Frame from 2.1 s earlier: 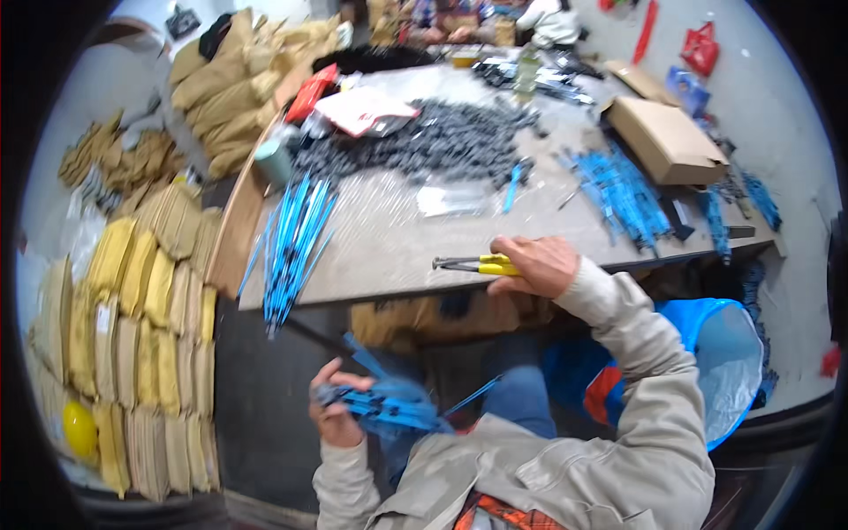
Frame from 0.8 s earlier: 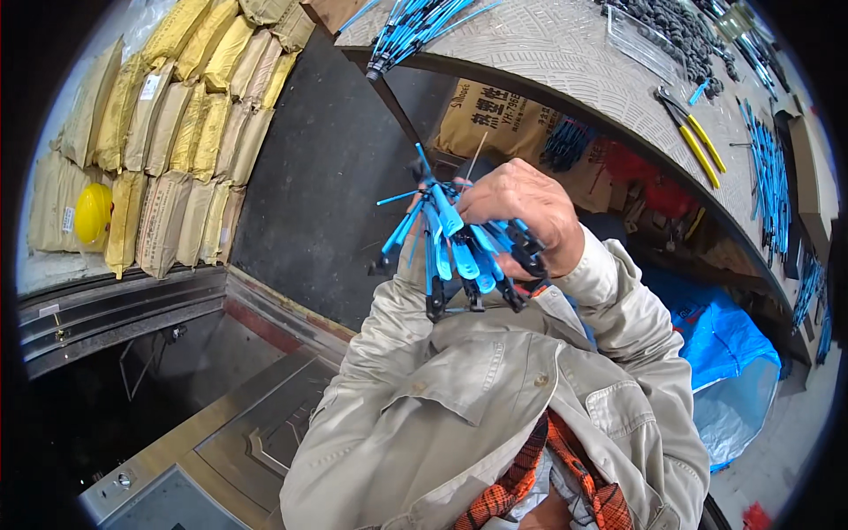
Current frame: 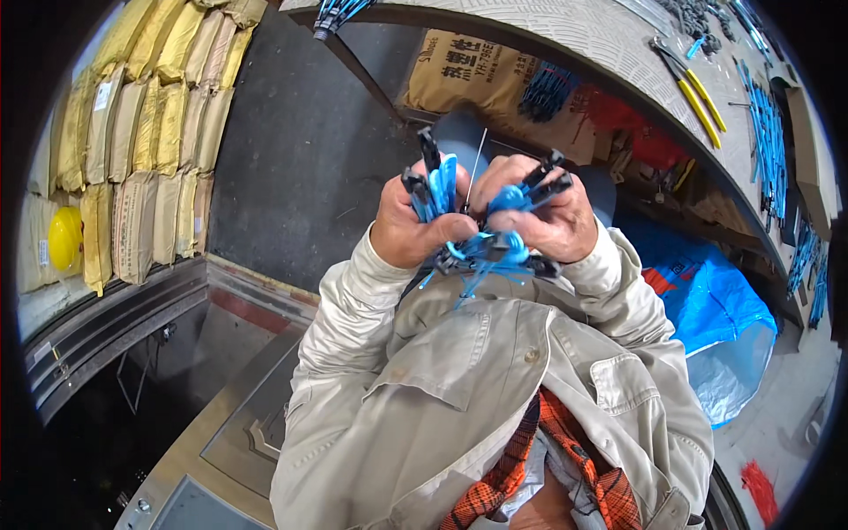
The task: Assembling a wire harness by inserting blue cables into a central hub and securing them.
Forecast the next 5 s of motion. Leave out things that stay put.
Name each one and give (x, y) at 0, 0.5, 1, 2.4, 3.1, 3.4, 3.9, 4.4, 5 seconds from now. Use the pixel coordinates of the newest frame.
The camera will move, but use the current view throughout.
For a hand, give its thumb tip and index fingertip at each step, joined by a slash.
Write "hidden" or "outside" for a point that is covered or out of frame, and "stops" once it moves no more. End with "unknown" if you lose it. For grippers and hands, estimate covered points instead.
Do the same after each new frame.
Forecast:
blue rib bundle with black tips: (480, 228) (493, 212) (427, 223) (452, 244) (455, 267) (450, 263) (450, 267) (446, 261) (441, 259)
thin metal wire: (474, 170) (473, 142) (389, 138) (405, 153) (427, 191) (416, 180) (403, 165) (400, 160) (401, 157)
left hand: (471, 229)/(463, 201) (474, 211)/(465, 201) (370, 207)/(387, 209) (422, 234)/(434, 228) (448, 282)/(444, 275) (446, 252)/(441, 253) (434, 227)/(425, 232) (425, 217)/(416, 222) (422, 212)/(415, 220)
right hand: (485, 233)/(483, 211) (481, 181)/(484, 176) (487, 192)/(471, 150) (508, 195)/(508, 171) (497, 260)/(492, 256) (468, 251)/(469, 239) (457, 244)/(463, 234) (456, 239)/(462, 233) (452, 239)/(458, 231)

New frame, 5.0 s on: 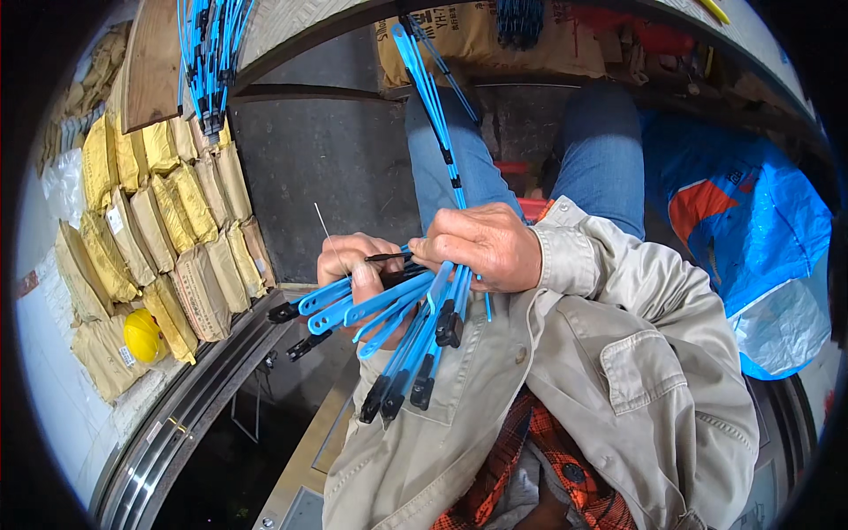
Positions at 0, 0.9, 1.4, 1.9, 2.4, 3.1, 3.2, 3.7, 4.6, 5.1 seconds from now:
blue rib bundle with black tips: (411, 291) (460, 272) (474, 218) (444, 221) (442, 234) (448, 267) (447, 267) (448, 273) (451, 268) (459, 274)
thin metal wire: (322, 221) (410, 199) (444, 154) (415, 145) (418, 173) (421, 205) (421, 209) (426, 219) (428, 228) (412, 232)
left hand: (363, 266)/(365, 271) (474, 282)/(421, 247) (388, 257)/(428, 154) (361, 257)/(434, 179) (393, 243)/(438, 209) (438, 237)/(441, 230) (440, 243)/(444, 235) (432, 240)/(449, 242) (436, 248)/(449, 243) (461, 263)/(452, 250)
right hand: (428, 257)/(429, 248) (459, 254)/(457, 252) (487, 174)/(478, 184) (456, 148)/(456, 165) (459, 188)/(457, 195) (456, 235)/(462, 230) (453, 242)/(462, 238) (462, 252)/(470, 245) (479, 236)/(485, 229) (458, 243)/(456, 219)

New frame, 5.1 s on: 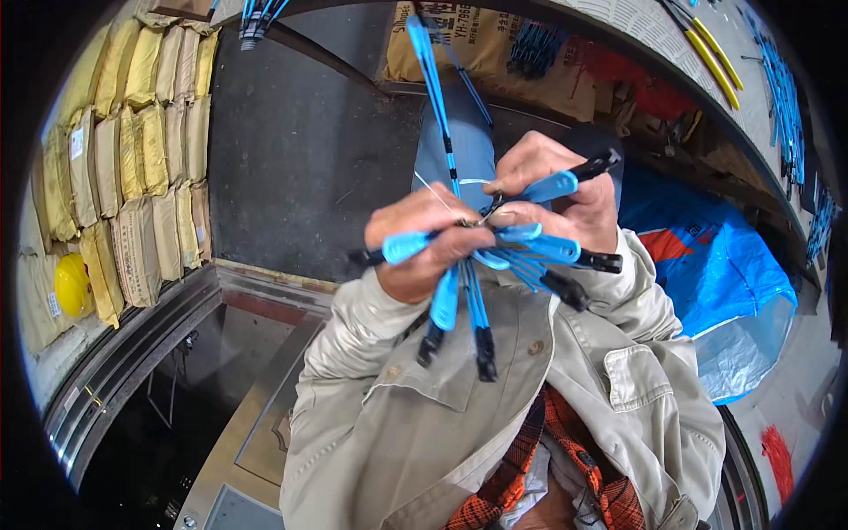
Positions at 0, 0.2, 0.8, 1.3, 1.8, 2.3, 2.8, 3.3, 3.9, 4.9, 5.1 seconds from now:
blue rib bundle with black tips: (488, 254) (492, 258) (478, 249) (410, 168) (452, 118) (411, 110) (457, 117) (413, 128) (449, 360) (371, 315) (421, 312)
thin metal wire: (448, 203) (463, 206) (439, 196) (346, 119) hidden hidden hidden hidden hidden hidden hidden
left hand: (490, 244)/(482, 230) (505, 243)/(492, 232) (484, 228)/(479, 210) (408, 145)/(410, 111) (457, 95)/(438, 58) (408, 97)/(392, 68) (458, 109)/(442, 74) (381, 115)/(373, 77) (419, 408)/(437, 392) (306, 380)/(324, 374) (388, 356)/(420, 340)
right hand: (498, 223)/(501, 200) (503, 219)/(513, 207) (486, 186)/(513, 184) (544, 186)/(538, 166) (464, 199)/(488, 183) (466, 191)/(474, 180) (500, 185)/(499, 168) (554, 178)/(550, 168) (485, 115)/(480, 118) (508, 86)/(484, 80) (525, 136)/(503, 116)

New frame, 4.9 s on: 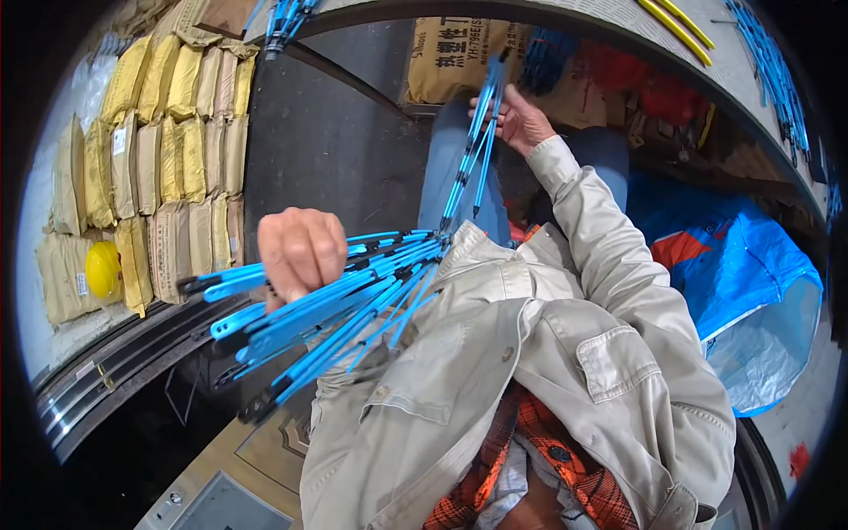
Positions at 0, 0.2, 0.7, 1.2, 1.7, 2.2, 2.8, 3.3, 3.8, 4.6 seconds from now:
blue rib bundle with black tips: (364, 289) (407, 282) (463, 285) (457, 275) (460, 284) (447, 291) (452, 290) (464, 257) (474, 186) (476, 218)
thin metal wire: hidden hidden (462, 252) (432, 247) (431, 258) (425, 286) (429, 291) (451, 259) (455, 141) hidden
left hand: (285, 320)/(300, 312) (364, 309)/(392, 292) (457, 306)/(476, 275) (459, 291)/(471, 257) (472, 290)/(473, 255) (458, 329)/(438, 283) (452, 330)/(436, 284) (458, 286)/(441, 250) (462, 180)/(449, 166) (475, 236)/(476, 194)
right hand: (501, 91)/(482, 90) (511, 129)/(493, 115) (475, 244)/(474, 224) (499, 223)/(493, 172) (473, 279)/(464, 235) (461, 297)/(445, 259) (462, 288)/(452, 256) (465, 242)/(456, 202) (478, 160)/(479, 153) (493, 184)/(502, 178)

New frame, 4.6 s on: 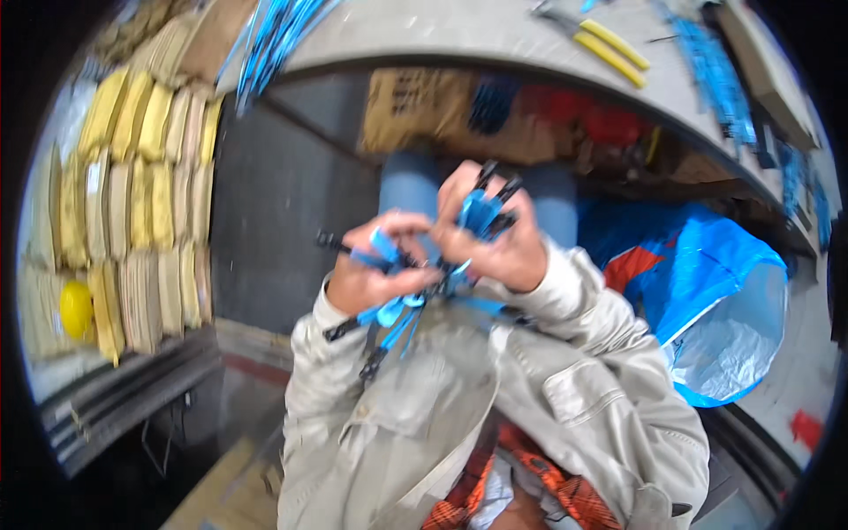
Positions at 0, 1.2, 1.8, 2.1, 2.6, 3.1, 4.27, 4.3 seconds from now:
blue rib bundle with black tips: (431, 265) (390, 206) (439, 246) (443, 298) (454, 292) (463, 291) (453, 287) (453, 287)
gray slotted plastic hub: hidden hidden (514, 15) (429, 213) (455, 267) stops
left hand: (431, 281)/(430, 244) (373, 228)/(386, 194) (433, 261)/(449, 225) (432, 304)/(447, 265) (456, 299)/(464, 250) (467, 299)/(465, 247) (452, 297)/(436, 275) (452, 299)/(436, 277)
right hand: (444, 234)/(451, 228) outside (507, 42)/outside (448, 234)/(402, 172) (476, 257)/(448, 200) (480, 276)/(474, 244) (470, 264)/(472, 254) (470, 265)/(472, 255)

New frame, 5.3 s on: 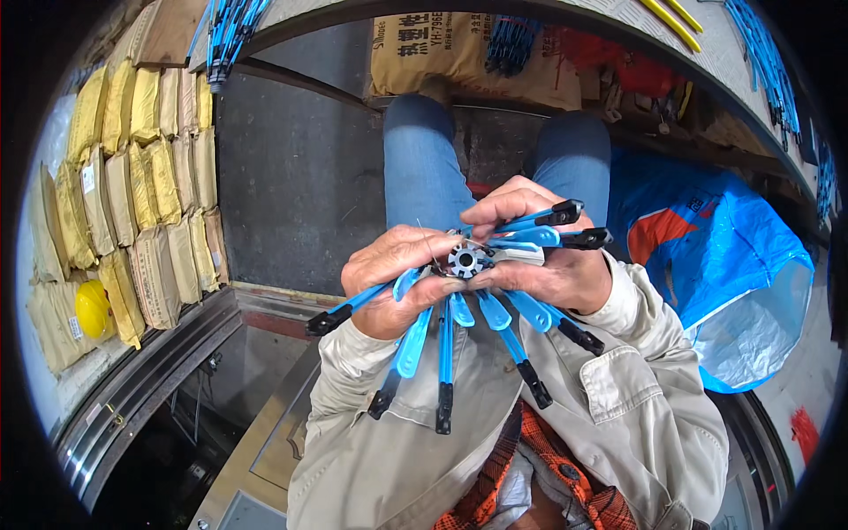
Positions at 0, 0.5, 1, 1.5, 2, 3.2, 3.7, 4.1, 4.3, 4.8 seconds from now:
blue rib bundle with black tips: (466, 285) (470, 297) (471, 309) (473, 297) (451, 215) (429, 268) (440, 281) (445, 273) (450, 273) (449, 224)
gray slotted plastic hub: (465, 260) (477, 277) (477, 290) (479, 278) (455, 192) (426, 263) (433, 268) (435, 265) (443, 270) (443, 226)
thin metal wire: (444, 260) (454, 281) (461, 280) (468, 251) (479, 170) (458, 264) (464, 262) (462, 259) (467, 258) (471, 215)
left hand: (465, 291)/(457, 241) (455, 300)/(446, 265) (459, 302)/(449, 276) (457, 279)/(452, 267) (300, 209)/(282, 173) (444, 306)/(439, 240) (466, 309)/(448, 248) (471, 284)/(456, 243) (476, 286)/(461, 245) (476, 232)/(461, 211)
right hand: (478, 282)/(473, 222) (486, 307)/(481, 261) (489, 316)/(482, 280) (490, 308)/(484, 265) (465, 236)/(457, 191) (482, 280)/(466, 261) (458, 284)/(468, 278) (454, 272)/(477, 270) (460, 271)/(484, 266) (506, 195)/(510, 192)

